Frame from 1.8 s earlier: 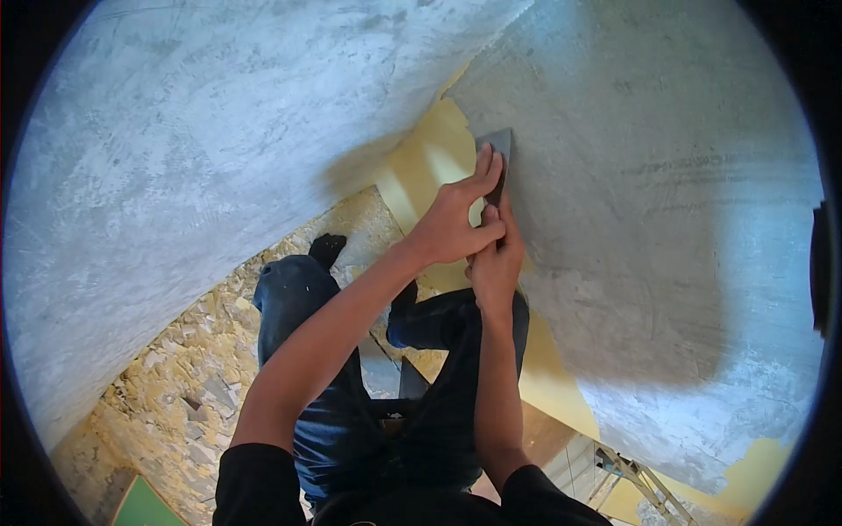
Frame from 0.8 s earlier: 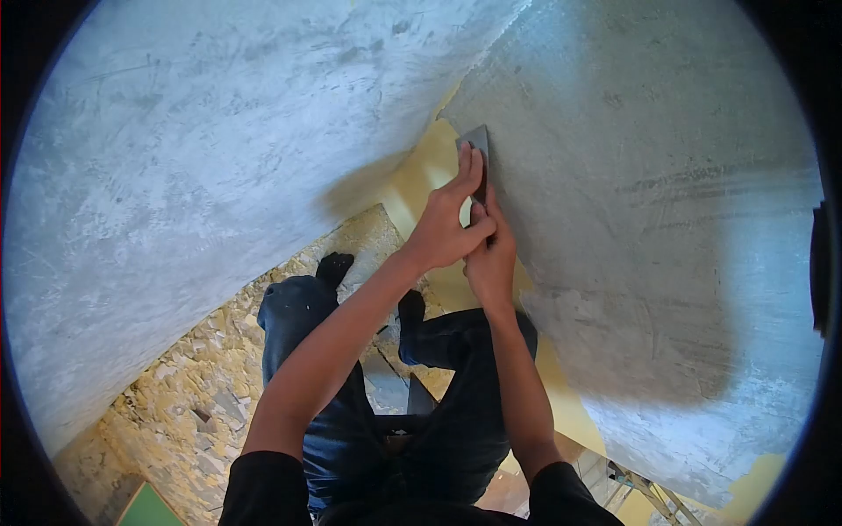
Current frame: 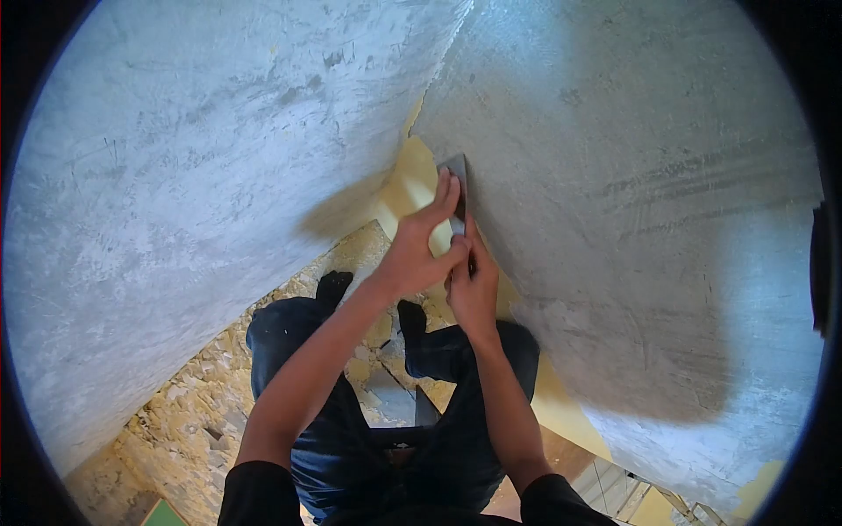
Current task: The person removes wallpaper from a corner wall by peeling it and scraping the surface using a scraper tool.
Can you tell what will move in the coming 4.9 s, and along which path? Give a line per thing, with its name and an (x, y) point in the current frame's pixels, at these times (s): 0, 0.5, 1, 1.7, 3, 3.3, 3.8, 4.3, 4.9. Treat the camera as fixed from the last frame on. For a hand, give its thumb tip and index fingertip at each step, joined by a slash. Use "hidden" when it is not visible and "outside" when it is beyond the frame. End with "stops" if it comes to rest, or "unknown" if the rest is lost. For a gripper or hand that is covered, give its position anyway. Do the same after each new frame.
metal scraper with black handle: (459, 205) (444, 191) (456, 196) (455, 198) (456, 209) stops
left hand: (463, 239)/(456, 177) (454, 223)/(438, 164) (462, 237)/(453, 171) (463, 235)/(451, 168) (231, 473)/(233, 468) (254, 516)/(255, 513) (246, 511)/(247, 508) (236, 508)/(237, 507) (235, 508)/(237, 507)
right hand: (457, 241)/(463, 212) (444, 230)/(451, 198) (457, 240)/(463, 208) (455, 236)/(464, 207) (455, 242)/(457, 214) stops

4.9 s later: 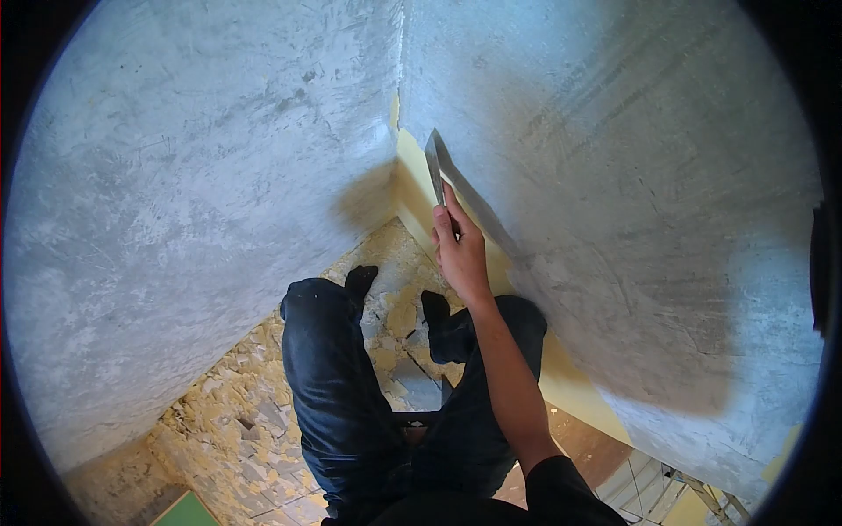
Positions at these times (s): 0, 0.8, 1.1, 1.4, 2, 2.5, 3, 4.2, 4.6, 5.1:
metal scraper with black handle: (438, 185) (438, 184) (435, 168) (435, 168) (435, 168) (433, 170) (431, 173) (422, 156) (421, 160) (418, 152)
left hand: (253, 484)/(255, 484) (451, 181)/(429, 144) (444, 175)/(425, 148) (442, 179)/(425, 149) (440, 190)/(428, 161) (431, 184)/(426, 161) (428, 182)/(423, 160) (425, 173)/(420, 154) (422, 168)/(414, 145) (424, 165)/(418, 145)
right hand: (436, 210)/(441, 188) (444, 206)/(446, 189) (440, 202)/(442, 184) (438, 204)/(443, 183) (439, 205)/(444, 190) (432, 203)/(438, 183) (427, 201)/(433, 180) (421, 190)/(430, 167) (419, 192)/(428, 171) (418, 185)/(427, 164)

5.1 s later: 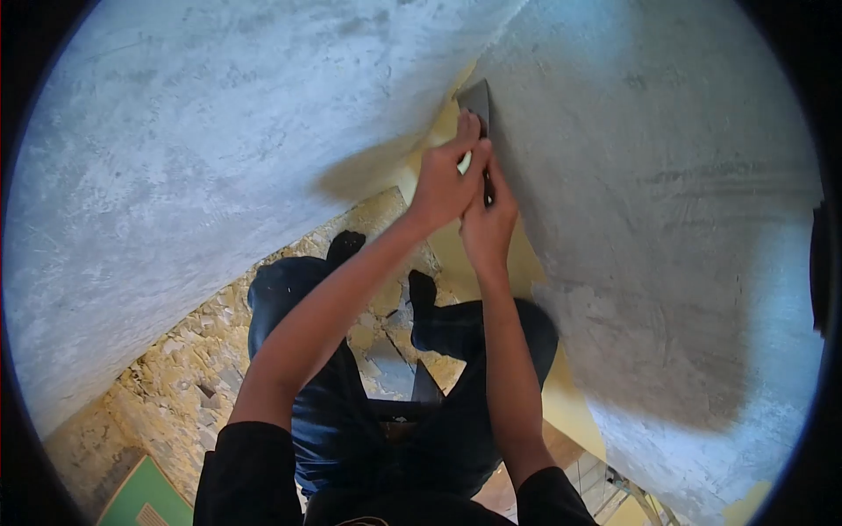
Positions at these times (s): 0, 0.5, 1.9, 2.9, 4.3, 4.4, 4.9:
metal scraper with black handle: (482, 134) (483, 149) (501, 170) (491, 153) (484, 152) (476, 131) (480, 148)
left hand: (488, 153)/(480, 126) (483, 152)/(475, 120) (513, 179)/(496, 143) (496, 162)/(485, 130) (487, 141)/(480, 105) (483, 138)/(475, 105) (483, 148)/(474, 119)
right hand: (474, 174)/(484, 150) (472, 181)/(480, 160) (504, 207)/(498, 187) (483, 195)/(488, 175) (468, 183)/(474, 162) (467, 173)/(473, 153) (470, 183)/(473, 163)

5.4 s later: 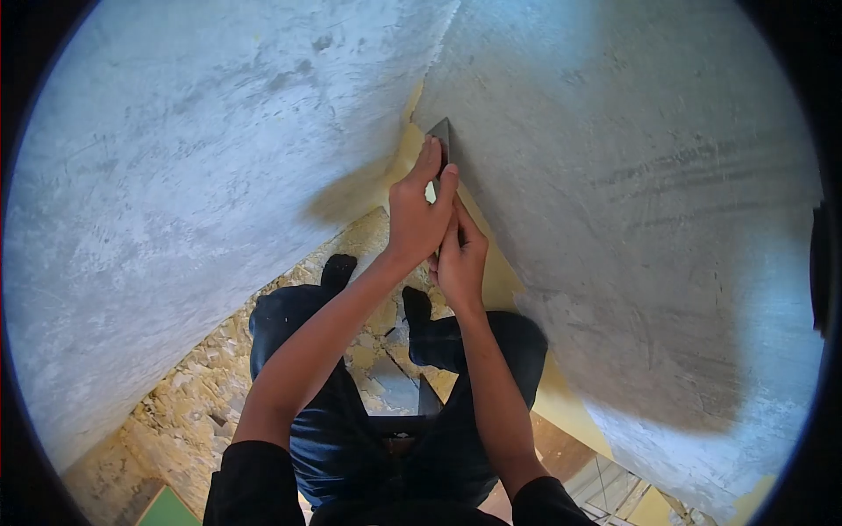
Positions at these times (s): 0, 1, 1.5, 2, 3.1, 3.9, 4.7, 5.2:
metal scraper with black handle: (442, 170) (430, 155) (430, 155) (430, 159) (451, 245) (543, 354) (538, 340) (535, 342)
left hand: (453, 170)/(438, 145) (443, 163)/(424, 129) (441, 162)/(424, 130) (437, 167)/(429, 132) (425, 177)/(416, 148) (545, 367)/(547, 327) (545, 351)/(541, 311) (541, 353)/(537, 313)
right hand: (448, 208)/(441, 189) (430, 193)/(430, 172) (428, 194)/(430, 172) (417, 201)/(428, 174) (451, 285)/(467, 242) (540, 380)/(541, 352) (531, 366)/(533, 344) (529, 366)/(538, 344)

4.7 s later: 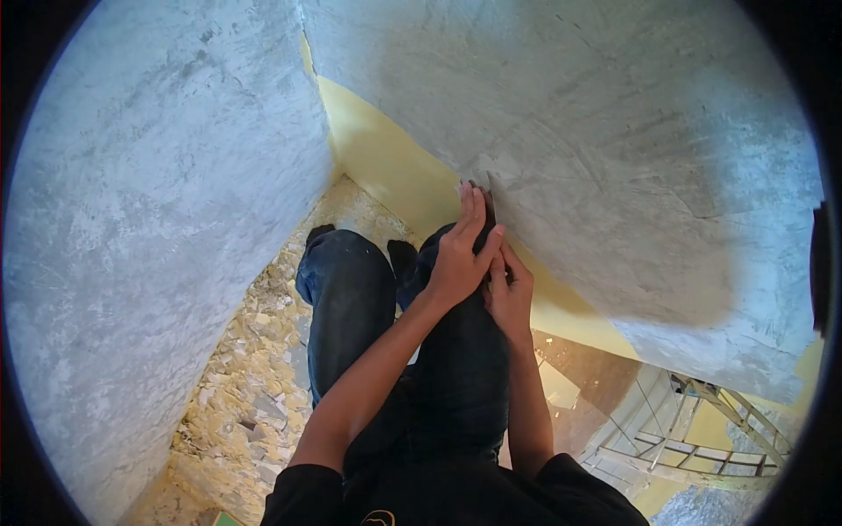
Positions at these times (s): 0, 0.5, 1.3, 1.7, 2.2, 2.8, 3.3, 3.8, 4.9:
metal scraper with black handle: (489, 222) (485, 224) (490, 222) (485, 213) (485, 208) (483, 204) (486, 211) (477, 205) (472, 194)
left hand: (498, 230)/(477, 188) (493, 231)/(473, 191) (496, 231)/(477, 191) (494, 222)/(472, 184) (491, 217)/(469, 178) (489, 212)/(466, 175) (489, 216)/(467, 178) (483, 210)/(461, 172) (478, 202)/(454, 165)
right hand: (493, 252)/(491, 233) (490, 253)/(494, 229) (490, 251)/(493, 230) (490, 246)/(491, 226) (488, 243)/(488, 224) (488, 237)/(489, 217) (486, 244)/(489, 224) (481, 241)/(483, 218) (478, 229)/(477, 210)

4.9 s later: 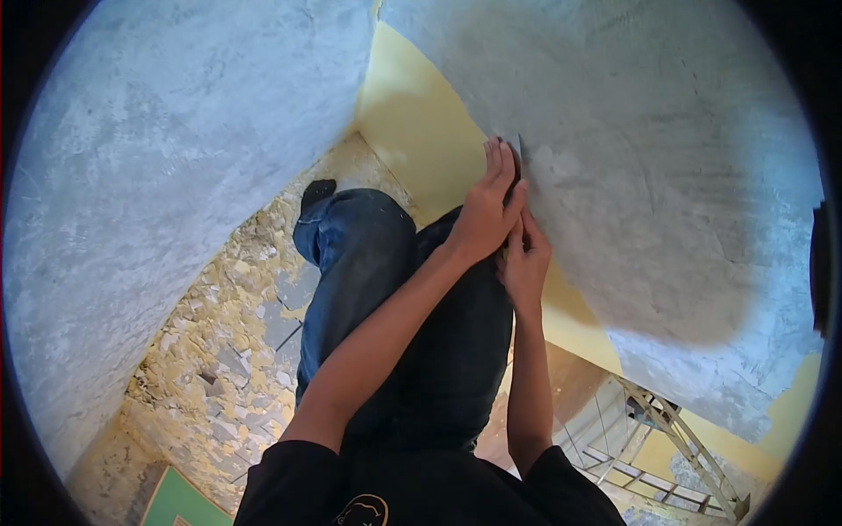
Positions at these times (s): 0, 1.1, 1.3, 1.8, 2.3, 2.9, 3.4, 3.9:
metal scraper with black handle: (517, 181) (512, 171) (518, 182) (501, 163) (499, 161) (499, 162) (497, 154) (501, 163)
left hand: (524, 190)/(508, 148) (521, 178)/(505, 138) (519, 177)/(504, 138) (512, 165)/(493, 128) (511, 175)/(493, 142) (508, 174)/(492, 141) (507, 164)/(490, 131) (505, 166)/(491, 134)
right hand: (515, 217)/(514, 198) (511, 209)/(512, 191) (508, 214)/(512, 194) (502, 200)/(504, 182) (502, 196)/(505, 181) (503, 195)/(503, 179) (498, 193)/(499, 177) (498, 192)/(504, 169)

